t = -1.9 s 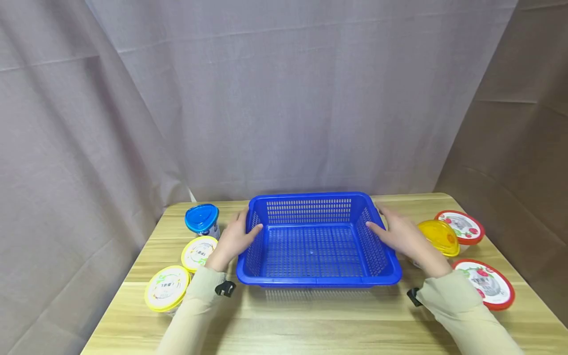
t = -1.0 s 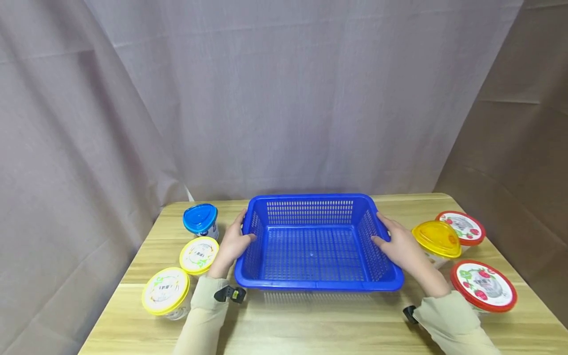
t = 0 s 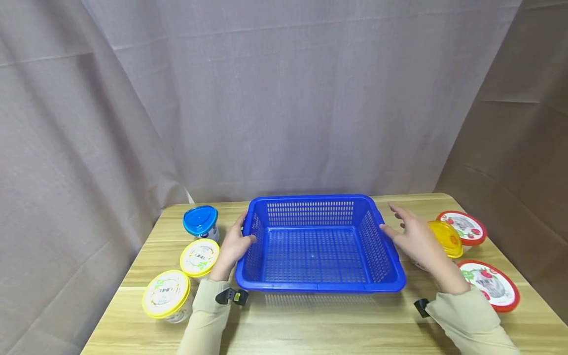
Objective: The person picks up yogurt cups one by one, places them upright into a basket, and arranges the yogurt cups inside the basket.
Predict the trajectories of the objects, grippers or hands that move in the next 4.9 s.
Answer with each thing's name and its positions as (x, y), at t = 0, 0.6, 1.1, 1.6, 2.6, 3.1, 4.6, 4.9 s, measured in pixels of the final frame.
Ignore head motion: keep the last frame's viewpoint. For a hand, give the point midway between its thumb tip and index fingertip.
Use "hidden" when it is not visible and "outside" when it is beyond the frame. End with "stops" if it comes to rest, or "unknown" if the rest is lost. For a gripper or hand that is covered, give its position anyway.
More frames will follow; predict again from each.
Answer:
yogurt cup with yellow triangular lid: (441, 244) (441, 244) (431, 246) (431, 247) (430, 246) (428, 244) (435, 220) (427, 213)
right hand: (393, 213) (432, 213) (438, 228) (440, 233) (439, 234) (438, 232) (448, 204) (437, 199)

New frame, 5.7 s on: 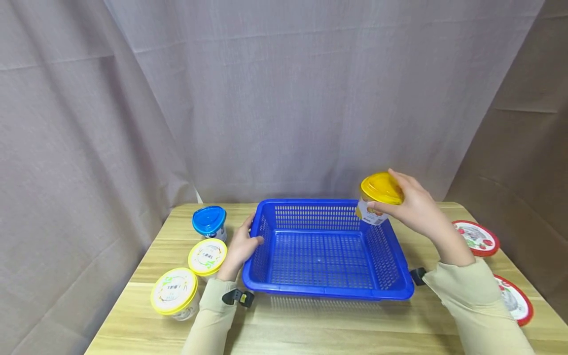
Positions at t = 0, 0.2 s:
yogurt cup with yellow triangular lid: (379, 198) (363, 193)
right hand: (388, 186) (373, 181)

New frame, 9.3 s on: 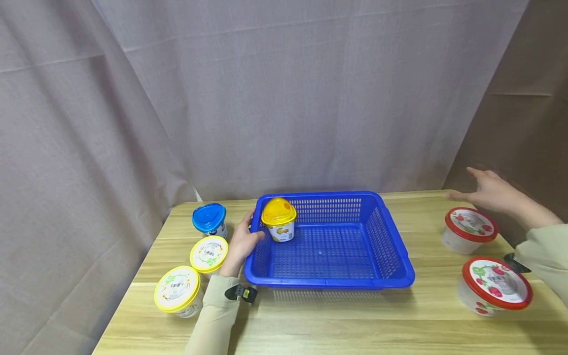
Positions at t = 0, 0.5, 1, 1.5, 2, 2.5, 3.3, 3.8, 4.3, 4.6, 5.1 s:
strawberry yogurt cup with red-rimmed lid: (469, 231) (469, 231) (469, 231) (469, 231) (469, 231) (469, 231) (469, 230) (469, 231) (469, 230) (474, 223) (476, 202)
right hand: (467, 181) (464, 196) (466, 206) (468, 209) (482, 212) (485, 219) (479, 225) (477, 226) (483, 222) (492, 216) (495, 195)

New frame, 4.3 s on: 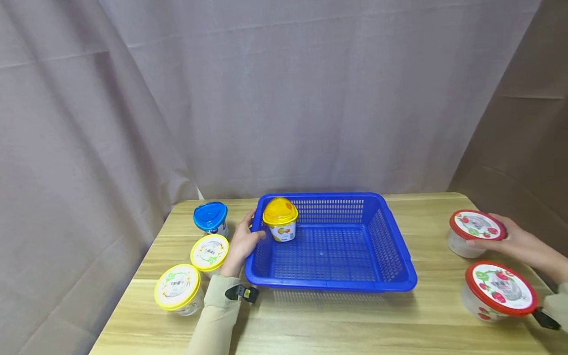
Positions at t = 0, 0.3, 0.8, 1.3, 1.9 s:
strawberry yogurt cup with red-rimmed lid: (474, 234) (479, 226) (481, 206) (484, 195) (463, 180)
right hand: (488, 226) (498, 220) (501, 198) (506, 187) (482, 172)

